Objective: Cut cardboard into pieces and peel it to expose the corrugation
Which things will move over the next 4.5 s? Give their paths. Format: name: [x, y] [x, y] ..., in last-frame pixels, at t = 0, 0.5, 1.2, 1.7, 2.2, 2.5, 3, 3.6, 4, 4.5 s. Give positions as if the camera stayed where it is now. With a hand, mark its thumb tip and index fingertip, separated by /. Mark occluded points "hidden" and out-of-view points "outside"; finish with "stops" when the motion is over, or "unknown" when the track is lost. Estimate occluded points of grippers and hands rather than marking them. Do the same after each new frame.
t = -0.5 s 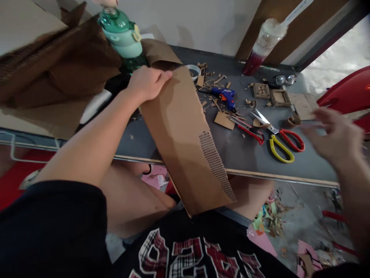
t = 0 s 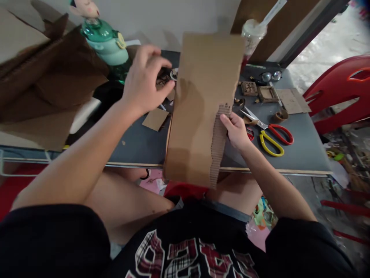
large corrugated cardboard sheet: [202, 108] [194, 87] [190, 88] [180, 72] [182, 76] [184, 75] [188, 81] [182, 75] [184, 77] [185, 79]
red utility knife: [250, 134] [250, 134] [250, 134] [235, 126] [198, 120] [191, 118] [212, 122] [223, 124] [216, 120] [206, 121]
left hand: [173, 83]/[170, 66] [167, 119]/[164, 114] [166, 112]/[170, 112] [169, 122]/[162, 112] [177, 132]/[170, 122] [178, 131]/[171, 122] [177, 132]/[170, 123] stops
right hand: [219, 114]/[214, 115] [217, 74]/[206, 83] [209, 138]/[216, 144] [236, 132]/[238, 126] [208, 124]/[202, 117] [204, 121]/[201, 116] [224, 123]/[223, 120] [225, 125]/[225, 125] [220, 125]/[219, 122] [214, 123]/[214, 119]

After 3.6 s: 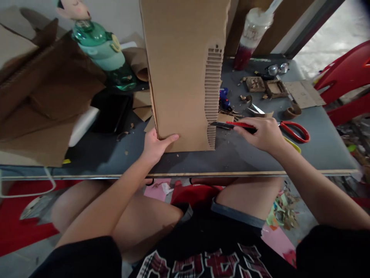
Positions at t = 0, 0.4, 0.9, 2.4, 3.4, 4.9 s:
large corrugated cardboard sheet: [185, 73] [187, 76] [189, 78] [188, 79] [180, 74] [167, 75]
red utility knife: [236, 126] [228, 122] [217, 123] [237, 126] [245, 113] [248, 123]
left hand: [181, 135]/[170, 125] [181, 135]/[172, 127] [183, 135]/[172, 127] [183, 136]/[171, 126] [177, 128]/[169, 122] [170, 123]/[163, 117]
right hand: [236, 126]/[234, 125] [230, 126]/[227, 123] [224, 124]/[223, 119] [235, 130]/[234, 130] [243, 116]/[247, 117] [202, 132]/[208, 114]

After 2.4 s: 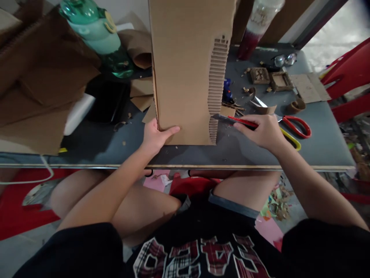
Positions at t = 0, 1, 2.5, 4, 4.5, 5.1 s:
large corrugated cardboard sheet: [188, 69] [180, 63] [166, 64] [194, 102] [190, 99] [188, 106]
red utility knife: [238, 120] [247, 108] [250, 117] stops
left hand: [182, 130]/[170, 119] [176, 121]/[168, 115] [168, 115]/[162, 109] [176, 111]/[179, 120] [182, 118]/[176, 128] [180, 117]/[174, 127]
right hand: [235, 125]/[234, 125] [244, 111]/[248, 112] [201, 125]/[208, 107] unknown

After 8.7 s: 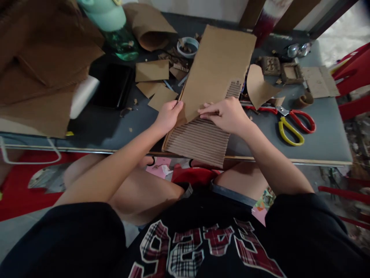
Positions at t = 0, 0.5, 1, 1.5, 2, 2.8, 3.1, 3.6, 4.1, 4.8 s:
large corrugated cardboard sheet: [211, 97] [209, 101] [208, 103] [206, 102] [205, 100] [205, 96] [201, 98] [200, 109] [197, 107] [205, 105]
narrow scrap of brown liner paper: hidden hidden hidden hidden [182, 125] [176, 108] [126, 49] [137, 73] stops
left hand: [185, 99]/[178, 112] [180, 101]/[185, 119] [184, 105]/[186, 123] [187, 118]/[171, 108] [184, 127]/[180, 129] [173, 105]/[166, 111] [120, 58]/[112, 69] [156, 96]/[154, 84] [190, 121]/[187, 120] [193, 132]/[189, 128]
right hand: [201, 116]/[196, 115] [206, 121]/[197, 122] [208, 106]/[204, 111] [212, 112]/[201, 109] [212, 110]/[201, 109] [212, 110]/[201, 103] [209, 114]/[196, 112] [207, 123]/[197, 119] [203, 113]/[193, 111] [218, 94]/[213, 100]

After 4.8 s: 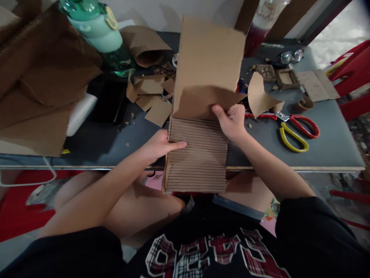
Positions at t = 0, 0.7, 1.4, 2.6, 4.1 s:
large corrugated cardboard sheet: [201, 116] [191, 142] [188, 137] [184, 151] [189, 149]
red utility knife: [260, 115] [260, 115] [260, 115] [260, 115] [274, 107]
left hand: [191, 145]/[187, 139] [189, 141]/[187, 131] [182, 141]/[179, 134] [184, 142]/[180, 130] [178, 118]/[172, 112]
right hand: [213, 106]/[210, 111] [195, 127]/[197, 127] [193, 129]/[197, 109] [189, 132]/[191, 118] [265, 108]/[262, 98]

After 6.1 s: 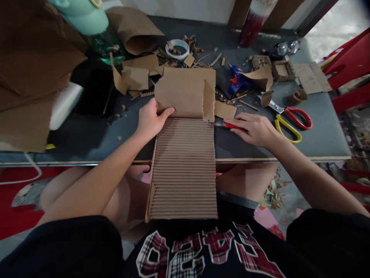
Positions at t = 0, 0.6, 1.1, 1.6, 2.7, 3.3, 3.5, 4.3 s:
red utility knife: [230, 125] [236, 124] [234, 123] [234, 122] [219, 125] [227, 124] [227, 123] [215, 112]
left hand: [172, 111]/[164, 105] [169, 111]/[163, 103] [170, 111]/[162, 110] [171, 110]/[163, 107] [174, 111]/[164, 99] [177, 115]/[167, 106] [182, 122]/[168, 106] [177, 114]/[170, 109]
right hand: [231, 129]/[223, 121] [235, 126]/[227, 120] [234, 125]/[227, 119] [234, 123]/[224, 120] [223, 127]/[216, 122] [229, 126]/[223, 118] [225, 126]/[220, 112] [214, 113]/[211, 113]

